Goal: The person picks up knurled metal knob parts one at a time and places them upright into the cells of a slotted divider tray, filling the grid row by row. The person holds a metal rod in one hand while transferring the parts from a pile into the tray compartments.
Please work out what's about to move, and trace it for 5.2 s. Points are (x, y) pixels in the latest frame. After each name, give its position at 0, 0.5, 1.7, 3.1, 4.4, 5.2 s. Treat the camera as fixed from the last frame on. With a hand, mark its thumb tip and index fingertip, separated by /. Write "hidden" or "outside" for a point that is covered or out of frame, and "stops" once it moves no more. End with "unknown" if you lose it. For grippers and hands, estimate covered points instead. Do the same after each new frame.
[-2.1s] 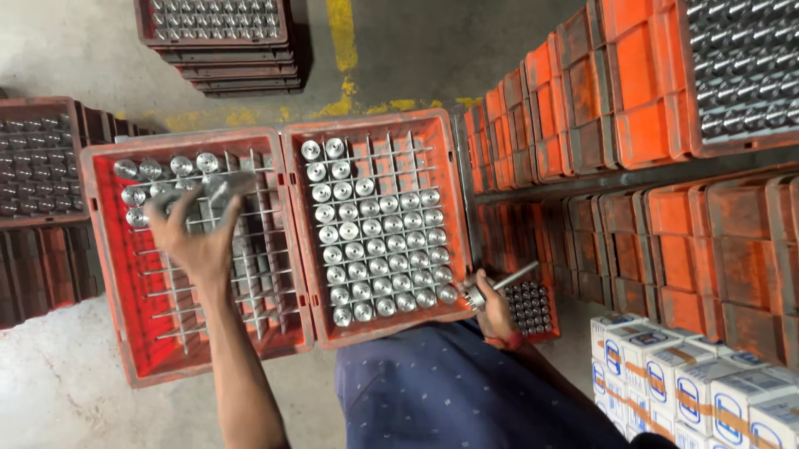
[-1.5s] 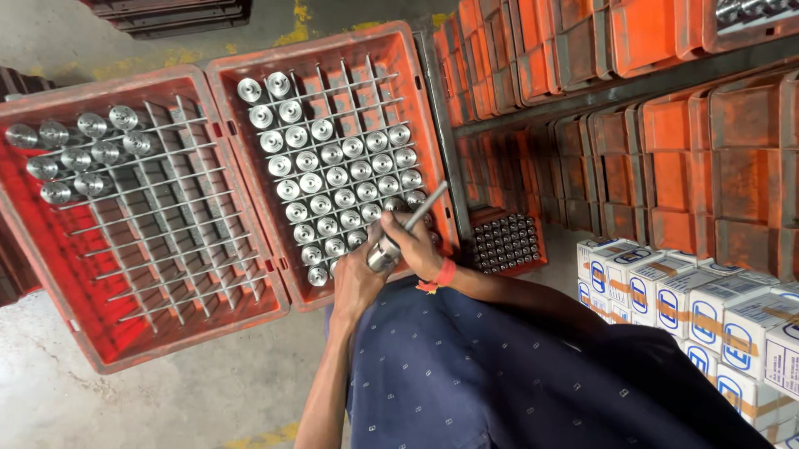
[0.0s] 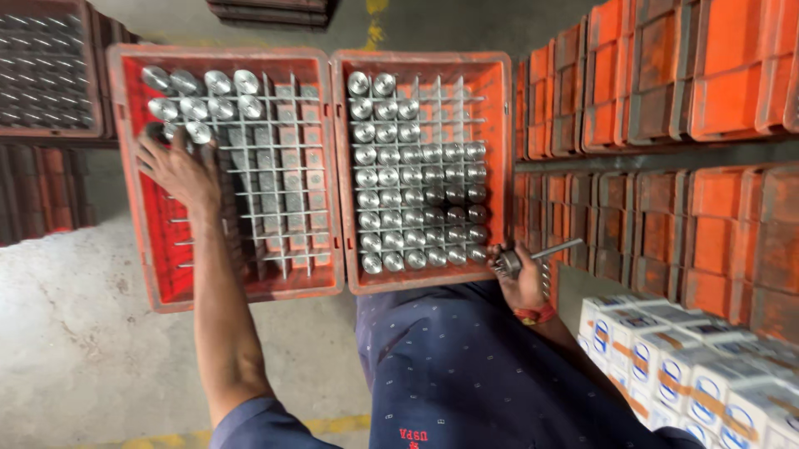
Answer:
metal rod gauge with round head: (537, 256) (500, 270) (557, 242) (479, 251) (530, 251) (504, 287)
knurled metal knob: (196, 132) (300, 238) (384, 111) (408, 86) stops
knurled metal knob: (156, 131) (156, 131) (156, 131) (297, 213) (426, 132) (431, 133)
left hand: (217, 136)/(180, 118) (333, 242)/(316, 242) (384, 125)/(361, 98) (323, 212)/(312, 222) (401, 151)/(410, 133) (257, 129)/(227, 112)
right hand: (520, 241)/(510, 249) (488, 261)/(473, 273) (550, 224)/(535, 228) (459, 242)/(450, 247) (526, 232)/(511, 237) (492, 271)/(484, 270)

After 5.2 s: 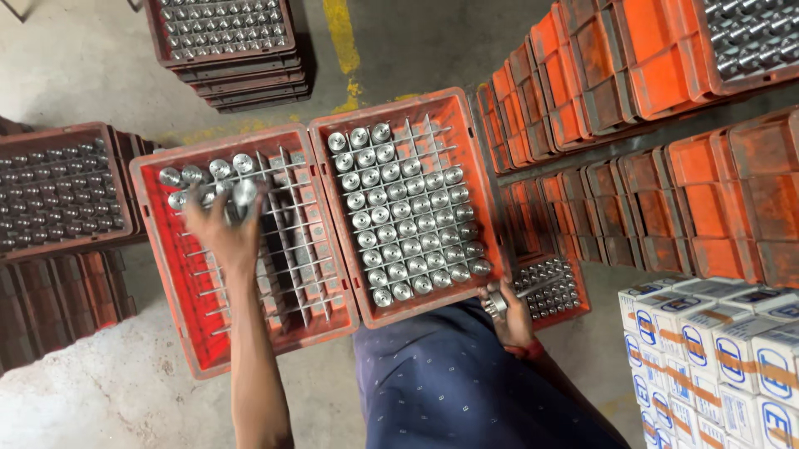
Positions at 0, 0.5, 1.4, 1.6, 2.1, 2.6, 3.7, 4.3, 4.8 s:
metal rod gauge with round head: (519, 294) (467, 265) (508, 246) (507, 246) (538, 249) (529, 279) (461, 257) (504, 240) (541, 249)
knurled metal knob: (246, 193) (407, 299) (483, 276) (485, 275) (399, 151) (405, 148) stops
knurled metal knob: (243, 163) (243, 163) (243, 163) (243, 163) (243, 163) (243, 163) (433, 299) (461, 273) (393, 129)
left hand: (259, 200)/(232, 192) (423, 295)/(408, 293) (491, 291)/(476, 261) (492, 289)/(475, 262) (389, 171)/(389, 143) (262, 177)/(234, 165) (443, 302)/(427, 278) (456, 282)/(447, 260) (370, 144)/(370, 121)
right hand: (504, 281)/(497, 282) (446, 260)/(435, 273) (485, 241)/(476, 258) (493, 238)/(481, 251) (523, 236)/(513, 244) (517, 262)/(504, 271) (435, 258)/(429, 276) (486, 230)/(472, 243) (528, 233)/(515, 240)

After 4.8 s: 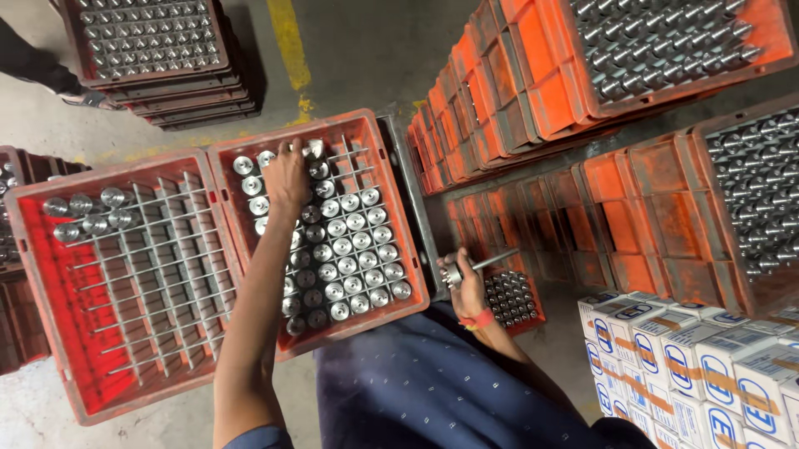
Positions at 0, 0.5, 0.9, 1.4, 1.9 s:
metal rod gauge with round head: (477, 266) (468, 290) (447, 291) (395, 278) (404, 285)
knurled metal knob: (121, 218) (121, 218) (123, 217) (304, 311) (378, 316)
left hand: (296, 165)/(293, 141) (157, 220)/(106, 202) (155, 213)/(116, 208) (328, 301)/(314, 303) (390, 319)/(379, 310)
right hand: (464, 249)/(452, 257) (453, 275)/(444, 281) (430, 278)/(421, 284) (374, 278)/(365, 290) (379, 283)/(372, 301)

